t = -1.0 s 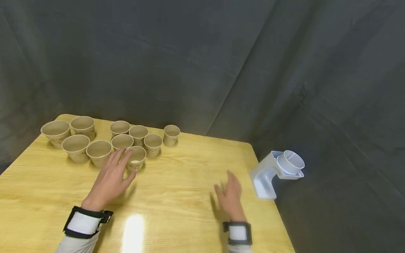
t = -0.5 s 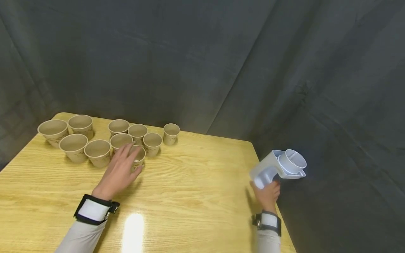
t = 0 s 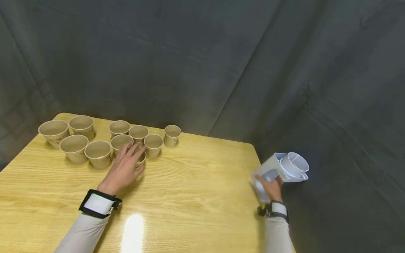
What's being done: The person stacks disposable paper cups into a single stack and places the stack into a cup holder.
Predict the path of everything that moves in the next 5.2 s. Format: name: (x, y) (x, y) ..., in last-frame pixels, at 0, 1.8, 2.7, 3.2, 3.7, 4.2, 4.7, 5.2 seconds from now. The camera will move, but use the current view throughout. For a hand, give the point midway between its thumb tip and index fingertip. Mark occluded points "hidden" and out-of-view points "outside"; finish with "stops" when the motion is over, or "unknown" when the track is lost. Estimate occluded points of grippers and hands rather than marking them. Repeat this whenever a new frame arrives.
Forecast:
white plastic cup holder: (277, 173) hidden (229, 177) stops
brown paper cup: (140, 160) (161, 169) (168, 181) (168, 181) (164, 182) (164, 182) (163, 181) (159, 183)
left hand: (145, 157) (167, 168) (175, 180) (177, 177) (164, 161) (131, 143) (109, 147) (112, 149)

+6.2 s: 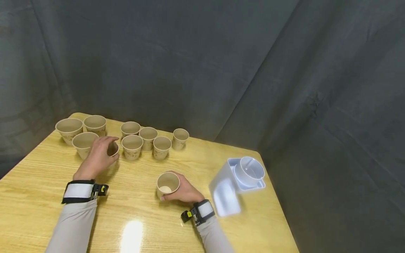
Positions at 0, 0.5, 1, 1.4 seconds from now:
left hand: (117, 148) (123, 149) (121, 149) (125, 139)

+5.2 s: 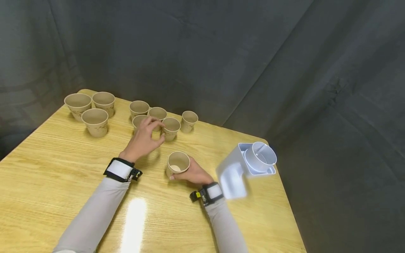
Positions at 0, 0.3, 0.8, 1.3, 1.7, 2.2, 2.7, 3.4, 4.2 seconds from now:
brown paper cup: (140, 124) (146, 126) (146, 126) (148, 131) (147, 135) (148, 138) (153, 140) (166, 139) (172, 146)
left hand: (165, 132) (154, 126) (153, 127) (152, 129) (152, 133) (153, 136) (161, 134) (175, 135) (182, 140)

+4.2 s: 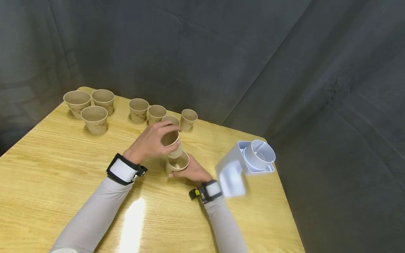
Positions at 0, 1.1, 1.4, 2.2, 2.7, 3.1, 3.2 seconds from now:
brown paper cup: (171, 143) (181, 156) (183, 159) (183, 158) (179, 159) stops
left hand: (182, 138) (191, 155) (191, 160) (192, 158) (185, 134) (182, 127) (182, 127)

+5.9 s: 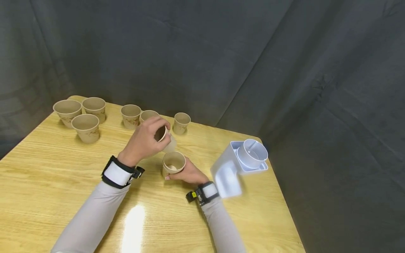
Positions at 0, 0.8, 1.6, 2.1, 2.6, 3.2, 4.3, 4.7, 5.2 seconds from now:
brown paper cup: (164, 138) (176, 153) (179, 158) (180, 162) (181, 162) (177, 163) stops
left hand: (169, 132) (183, 149) (188, 155) (188, 161) (188, 162) (188, 150) (191, 123) (191, 124) (187, 129)
right hand: (167, 168) (167, 170) (167, 167) (173, 163) (172, 164) (169, 168) stops

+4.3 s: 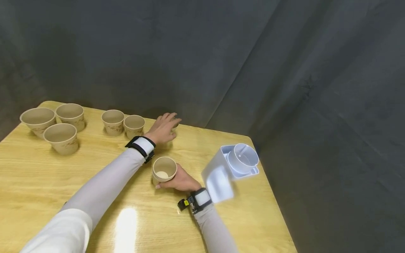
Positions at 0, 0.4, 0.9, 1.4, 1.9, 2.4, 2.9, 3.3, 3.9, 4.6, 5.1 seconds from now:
brown paper cup: (172, 131) (171, 131) (170, 131) (164, 137) (153, 149) (145, 151) (153, 156) (158, 162) (165, 168) (171, 174) (169, 172)
left hand: (179, 126) (179, 128) (175, 132) (169, 138) (158, 147) (153, 144) (160, 145) (166, 151) (174, 160) (179, 173) (179, 167)
right hand: (157, 176) (157, 176) (157, 176) (158, 176) (158, 176) (157, 176) (157, 176) (157, 177) (157, 177) (164, 171) (160, 173)

